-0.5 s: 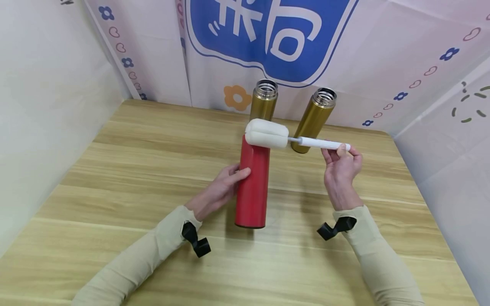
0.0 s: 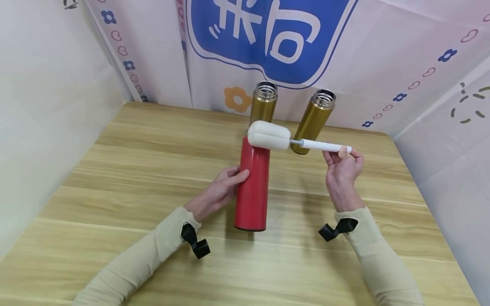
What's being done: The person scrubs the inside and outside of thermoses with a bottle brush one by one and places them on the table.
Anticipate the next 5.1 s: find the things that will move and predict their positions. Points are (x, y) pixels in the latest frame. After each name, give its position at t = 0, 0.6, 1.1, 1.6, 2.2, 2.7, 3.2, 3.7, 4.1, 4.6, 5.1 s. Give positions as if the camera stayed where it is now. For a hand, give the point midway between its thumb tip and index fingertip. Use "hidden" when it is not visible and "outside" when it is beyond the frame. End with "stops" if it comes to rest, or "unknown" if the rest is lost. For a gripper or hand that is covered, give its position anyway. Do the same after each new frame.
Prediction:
red thermos: (253, 181) (247, 172) (243, 168) (242, 168) (244, 168) (247, 169) (250, 176) (251, 178) (251, 181) (243, 170) (239, 165)
white sponge bottle brush: (299, 143) (288, 176) (285, 193) (285, 195) (283, 198) (285, 177) (293, 148) (296, 142) (293, 143) (285, 169) (280, 190)
left hand: (247, 170) (237, 162) (233, 159) (233, 158) (234, 163) (238, 168) (242, 174) (240, 171) (245, 173) (236, 165) (230, 160)
right hand: (338, 148) (326, 167) (321, 177) (322, 178) (321, 180) (323, 170) (331, 153) (333, 151) (332, 149) (323, 164) (317, 177)

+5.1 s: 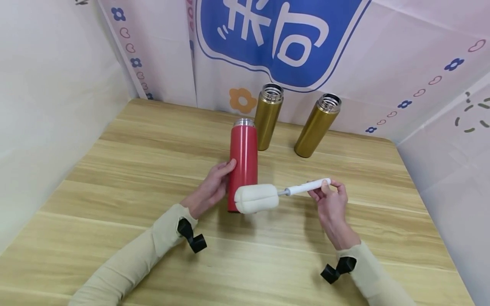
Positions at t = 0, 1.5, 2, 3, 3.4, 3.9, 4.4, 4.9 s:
red thermos: (243, 166) (245, 167) (249, 172) (250, 175) (245, 166) (241, 163) stops
white sponge bottle brush: (283, 192) (284, 180) (295, 144) (295, 145) (285, 170) (280, 192) stops
left hand: (235, 160) (239, 164) (242, 168) (243, 168) (236, 162) stops
right hand: (321, 180) (322, 176) (332, 152) (332, 153) (322, 164) (316, 178) stops

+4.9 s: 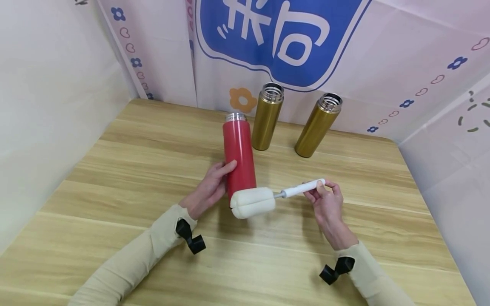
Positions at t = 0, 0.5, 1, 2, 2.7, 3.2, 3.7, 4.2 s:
red thermos: (240, 161) (245, 166) (247, 171) (248, 173) (243, 164) (242, 162) (241, 162) (238, 161)
white sponge bottle brush: (278, 195) (282, 178) (291, 144) (290, 142) (284, 172) (285, 190) stops
left hand: (234, 160) (236, 166) (240, 170) (240, 169) (234, 163) (234, 159) (234, 158) (231, 156)
right hand: (314, 180) (317, 174) (328, 152) (327, 150) (319, 166) (318, 176) stops

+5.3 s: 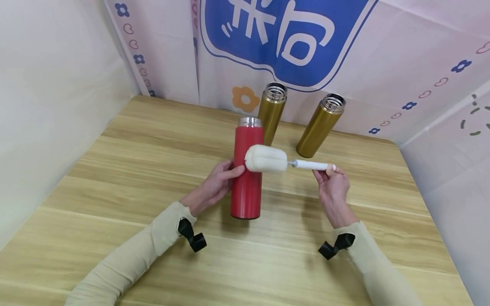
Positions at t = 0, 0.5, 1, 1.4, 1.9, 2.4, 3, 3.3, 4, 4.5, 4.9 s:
red thermos: (248, 168) (245, 167) (227, 123) (220, 112) stops
white sponge bottle brush: (290, 163) (309, 138) (313, 167) (311, 191) (311, 202) (310, 200) (311, 201) (313, 202) (318, 202) stops
left hand: (241, 164) (237, 161) (220, 122) (212, 109) (213, 109) (216, 111) (215, 113) (215, 112) (249, 116) (260, 114) (263, 116)
right hand: (323, 166) (344, 150) (351, 162) (348, 177) (347, 184) (346, 184) (348, 186) (349, 187) (355, 189) stops

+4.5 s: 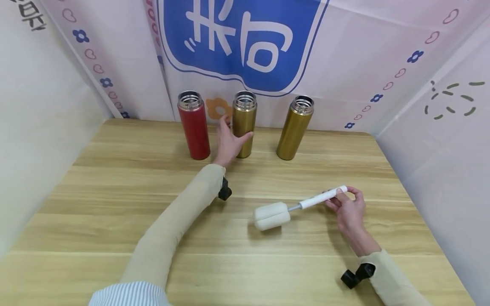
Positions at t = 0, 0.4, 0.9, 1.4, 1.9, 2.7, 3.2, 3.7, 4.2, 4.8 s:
white sponge bottle brush: (301, 206) (300, 206) (300, 205) (297, 203) (322, 165) (327, 158) (320, 160) (281, 176) (292, 172) (309, 164)
gold thermos: (243, 126) (244, 126) (242, 134) (234, 159) (238, 168) (229, 178) (233, 180) (256, 182) (246, 181) (233, 180)
left hand: (234, 123) (236, 124) (234, 133) (221, 167) (223, 176) (229, 179) (234, 182) (251, 183) (245, 183) (232, 182)
right hand: (334, 188) (334, 189) (332, 188) (330, 185) (363, 159) (378, 143) (370, 143) (321, 160) (335, 157) (356, 149)

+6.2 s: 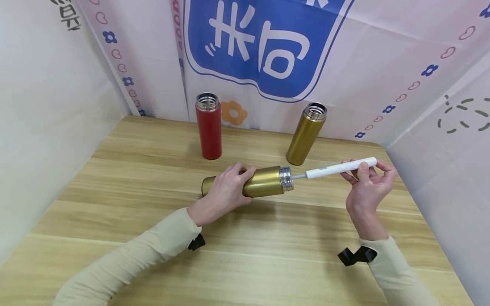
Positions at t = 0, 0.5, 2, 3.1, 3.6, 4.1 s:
white sponge bottle brush: (316, 173) (291, 177) (320, 171) (281, 179) (307, 173) (316, 171)
gold thermos: (249, 183) (263, 183) (243, 184) (257, 184) (247, 182) (239, 185)
left hand: (249, 184) (263, 186) (243, 188) (256, 186) (246, 186) (239, 188)
right hand: (363, 160) (328, 163) (366, 158) (319, 164) (350, 159) (361, 155)

